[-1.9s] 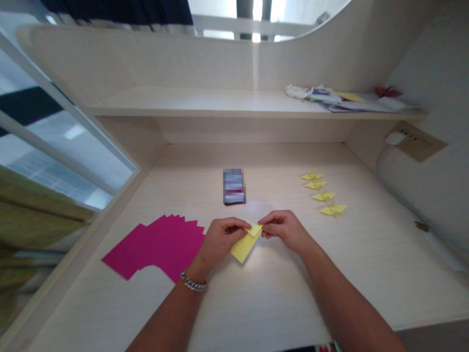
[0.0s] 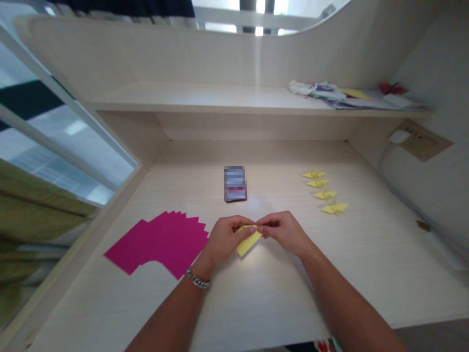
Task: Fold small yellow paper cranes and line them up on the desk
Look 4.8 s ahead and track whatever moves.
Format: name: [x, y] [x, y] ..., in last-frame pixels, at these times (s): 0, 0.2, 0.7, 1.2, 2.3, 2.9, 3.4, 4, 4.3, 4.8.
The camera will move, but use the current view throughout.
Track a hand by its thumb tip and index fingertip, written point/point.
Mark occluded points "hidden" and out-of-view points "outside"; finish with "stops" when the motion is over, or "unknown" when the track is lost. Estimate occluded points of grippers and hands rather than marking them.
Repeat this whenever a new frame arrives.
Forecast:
folded yellow paper sheet: [248, 242] [246, 234] [246, 238] [246, 241] [248, 242] [249, 242] [247, 243] [249, 240] [250, 232] [247, 236]
left hand: [253, 229]/[256, 226] [251, 224]/[252, 223] [253, 225]/[254, 226] [254, 226]/[254, 229] [257, 228]/[259, 229] [257, 230]/[259, 231] [256, 227]/[256, 230] [252, 227]/[252, 232] [245, 217]/[245, 222] [248, 225]/[250, 229]
right hand: [258, 230]/[255, 228] [259, 225]/[258, 218] [258, 225]/[257, 220] [258, 225]/[257, 225] [257, 223]/[256, 226] [257, 223]/[256, 227] [258, 224]/[256, 227] [258, 225]/[258, 230] [262, 218]/[262, 223] [257, 228]/[254, 231]

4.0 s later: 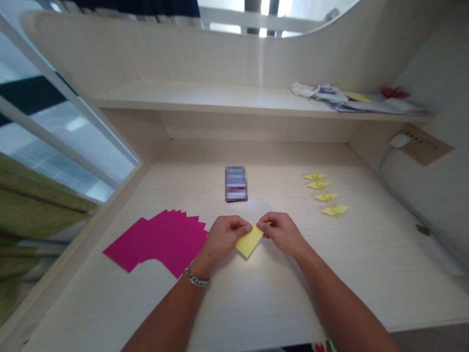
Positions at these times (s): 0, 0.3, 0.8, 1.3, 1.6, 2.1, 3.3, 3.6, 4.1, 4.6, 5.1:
folded yellow paper sheet: [249, 241] [251, 232] [247, 236] [236, 230] [241, 231] [246, 229] [249, 233] [254, 233] [253, 222] [252, 232] [248, 237]
left hand: [252, 227]/[252, 233] [245, 217]/[245, 222] [249, 225]/[251, 229] [238, 220]/[237, 225] [243, 220]/[242, 225] [244, 218]/[244, 221] [247, 221]/[247, 228] [248, 221]/[251, 223] [249, 225]/[249, 229] [248, 227]/[252, 225] [245, 226]/[249, 224]
right hand: [258, 225]/[258, 230] [262, 218]/[262, 224] [257, 228]/[254, 231] [270, 231]/[266, 234] [264, 220]/[261, 222] [261, 221]/[260, 222] [269, 206]/[265, 216] [263, 212]/[263, 221] [268, 209]/[262, 216] [259, 225]/[255, 225] [263, 229]/[256, 223]

